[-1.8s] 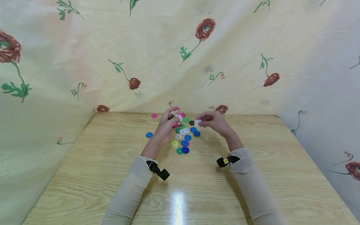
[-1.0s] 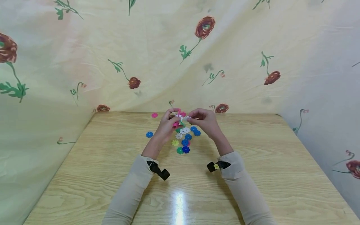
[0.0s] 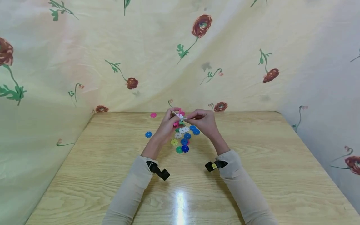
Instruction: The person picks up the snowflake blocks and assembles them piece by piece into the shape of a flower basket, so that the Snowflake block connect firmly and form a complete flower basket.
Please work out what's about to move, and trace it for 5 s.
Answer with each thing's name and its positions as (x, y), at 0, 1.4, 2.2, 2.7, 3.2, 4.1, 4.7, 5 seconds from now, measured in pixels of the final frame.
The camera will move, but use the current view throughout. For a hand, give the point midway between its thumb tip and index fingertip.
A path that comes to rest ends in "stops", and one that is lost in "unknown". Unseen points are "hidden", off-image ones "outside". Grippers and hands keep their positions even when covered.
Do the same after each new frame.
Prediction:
blue snowflake block: (196, 132) (196, 132) (195, 131) (193, 128) (186, 117) (181, 116) stops
right hand: (191, 118) (200, 123) (200, 132) (200, 128) (191, 116) stops

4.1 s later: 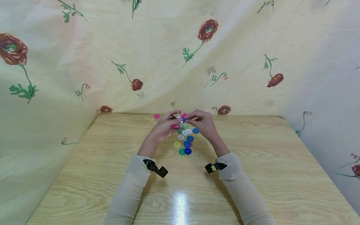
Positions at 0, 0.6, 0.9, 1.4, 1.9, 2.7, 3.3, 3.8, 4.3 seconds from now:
blue snowflake block: (187, 144) (187, 144) (187, 144) (187, 144) (187, 144) (187, 144) (187, 142) (190, 141) (193, 116)
right hand: (192, 119) (193, 118) (193, 118) (191, 117) (191, 120) (193, 138) (192, 142) (198, 139) (200, 115)

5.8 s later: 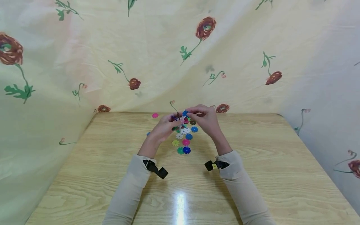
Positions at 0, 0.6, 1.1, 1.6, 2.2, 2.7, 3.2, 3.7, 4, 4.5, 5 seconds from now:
multicolored snowflake block assembly: (182, 122) (182, 126) (176, 122) (174, 121) (175, 121) (174, 120) (176, 121) (178, 120) (179, 121) (180, 120) (183, 120)
blue snowflake block: (186, 114) (184, 117) (175, 109) (172, 108) (174, 109) (174, 109) (175, 109) (176, 110) (178, 111) (179, 111) (182, 111)
blue snowflake block: (189, 137) (189, 137) (189, 137) (189, 137) (190, 137) (192, 135) (190, 115) (186, 113) (186, 114) (185, 115) (187, 116)
left hand: (190, 118) (191, 119) (183, 111) (181, 110) (182, 113) (182, 113) (183, 115) (183, 114) (184, 115) (187, 118) (190, 117)
right hand: (193, 112) (191, 114) (194, 117) (195, 136) (196, 137) (198, 133) (197, 114) (193, 111) stops

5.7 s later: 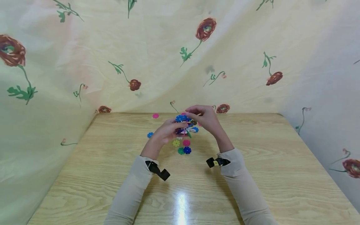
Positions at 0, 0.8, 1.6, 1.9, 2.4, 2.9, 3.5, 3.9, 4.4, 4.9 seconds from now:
multicolored snowflake block assembly: (184, 126) (176, 122) (174, 121) (174, 120) (176, 120) (177, 120) (178, 123) (179, 123) (183, 128) (181, 128)
blue snowflake block: (179, 119) (169, 114) (166, 115) (167, 115) (170, 115) (171, 116) (172, 118) (172, 118) hidden hidden
blue snowflake block: (185, 118) (176, 112) (173, 111) (174, 111) (177, 112) (178, 112) (179, 115) (179, 115) hidden hidden
blue snowflake block: (195, 130) (195, 130) (196, 133) (194, 124) (188, 112) (185, 114) (186, 118) (186, 119) (184, 120) (182, 121)
left hand: (193, 122) (184, 118) (183, 116) (183, 116) (186, 116) (187, 118) (188, 120) (189, 120) (192, 125) (191, 124)
right hand: (193, 113) (200, 127) (202, 132) (200, 123) (194, 109) (191, 112) (191, 115) (191, 115) (191, 115) (187, 116)

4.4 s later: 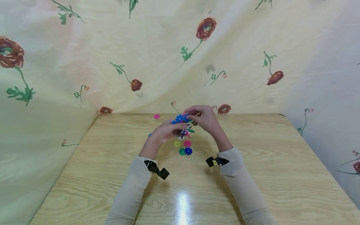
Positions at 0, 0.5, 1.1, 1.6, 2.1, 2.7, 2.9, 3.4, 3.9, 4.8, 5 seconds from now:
multicolored snowflake block assembly: (183, 128) (182, 128) (172, 122) (171, 121) (174, 122) (179, 124) (180, 124) (181, 125) (184, 128) (175, 124) (174, 123)
blue snowflake block: (184, 118) (182, 119) (169, 112) (169, 112) (173, 113) (179, 116) (180, 115) (180, 117) (180, 120) (166, 116) (166, 117)
pink snowflake block: (187, 144) (187, 144) (187, 144) (187, 143) (190, 133) (187, 115) (187, 116) (186, 117) (186, 118) (173, 112) (173, 112)
left hand: (192, 124) (191, 123) (181, 117) (181, 117) (184, 118) (189, 122) (189, 122) (189, 123) (193, 124) (183, 117) (184, 118)
right hand: (191, 114) (188, 115) (193, 135) (191, 143) (196, 130) (195, 114) (194, 115) (193, 116) (192, 115) (193, 148) (193, 150)

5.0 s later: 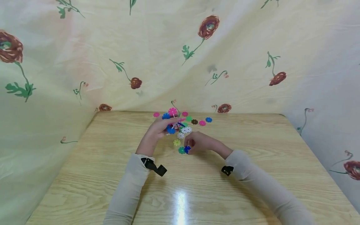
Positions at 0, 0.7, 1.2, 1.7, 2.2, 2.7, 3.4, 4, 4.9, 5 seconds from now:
multicolored snowflake block assembly: (174, 122) (177, 126) (179, 128) (181, 128) (183, 130) (174, 119) (176, 120) (178, 125) stops
blue snowflake block: (166, 116) (170, 119) (172, 121) (174, 121) hidden hidden hidden hidden hidden hidden
pink snowflake block: (173, 112) (177, 116) (179, 118) (181, 117) (180, 120) (166, 111) (167, 113) (171, 117) (172, 120) (172, 120)
dark blue snowflake block: (187, 149) (190, 116) (187, 119) (188, 119) (186, 120) (171, 107) (174, 109) (177, 114) (179, 116) (179, 116)
green snowflake block: (182, 150) (182, 150) (182, 150) (182, 150) (182, 150) (182, 150) (189, 148) (191, 116) (187, 117) (187, 117)
left hand: (185, 118) (188, 121) (189, 124) (191, 123) (193, 123) (178, 111) (184, 113) (188, 119) (190, 121) (190, 122)
right hand: (193, 150) (196, 115) (192, 118) (193, 117) (191, 117) (190, 145) (194, 149) (198, 115) (192, 114) (192, 115)

